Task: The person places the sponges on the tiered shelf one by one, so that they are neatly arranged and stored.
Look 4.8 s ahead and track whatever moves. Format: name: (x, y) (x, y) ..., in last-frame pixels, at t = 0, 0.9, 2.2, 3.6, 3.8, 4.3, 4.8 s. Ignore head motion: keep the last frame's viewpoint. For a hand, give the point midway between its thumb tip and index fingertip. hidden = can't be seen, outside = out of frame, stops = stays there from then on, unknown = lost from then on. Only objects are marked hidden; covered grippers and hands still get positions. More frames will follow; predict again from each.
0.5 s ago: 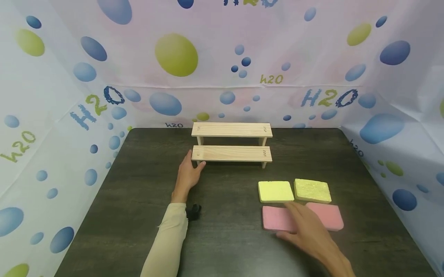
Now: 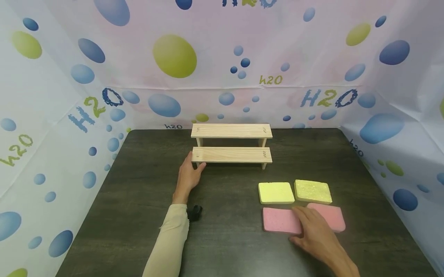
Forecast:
pink rectangular sponge: (282, 220) (267, 190) (204, 128) stops
yellow rectangular sponge: (276, 193) (276, 193) (276, 193) (276, 193) (276, 193) (270, 192) (270, 183)
right hand: (292, 225) (276, 192) (211, 129) (269, 182) (279, 190) (283, 193) (283, 184)

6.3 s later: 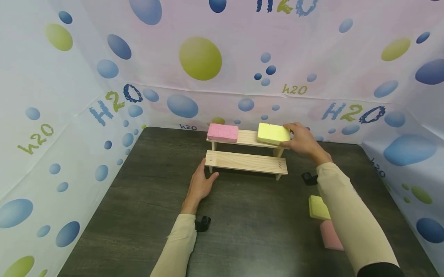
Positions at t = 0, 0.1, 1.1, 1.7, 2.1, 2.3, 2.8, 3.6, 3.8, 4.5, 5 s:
pink rounded sponge: (335, 235) (335, 235) (335, 235) (335, 235) (335, 235) (335, 235) (344, 237) (331, 222) (318, 203) (255, 161) (230, 156)
right hand: (282, 135) (281, 135) (289, 142) (316, 187) (340, 219) (344, 226) (343, 234) (334, 224) (322, 203) (260, 163) (235, 156)

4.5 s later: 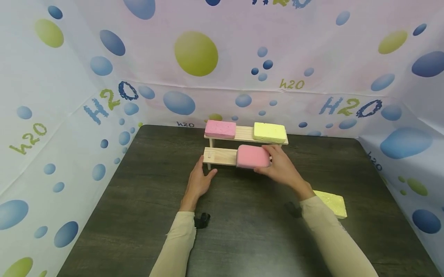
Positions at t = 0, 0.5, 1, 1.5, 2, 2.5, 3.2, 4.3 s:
pink rounded sponge: (253, 157) (229, 153) (219, 152) stops
yellow textured sponge: (329, 205) (329, 205) (329, 205) (329, 205) (329, 205) (329, 205) (329, 205) (315, 187)
right hand: (258, 159) (233, 153) (224, 152) (231, 153) (260, 161) (311, 183) (334, 203) (322, 189)

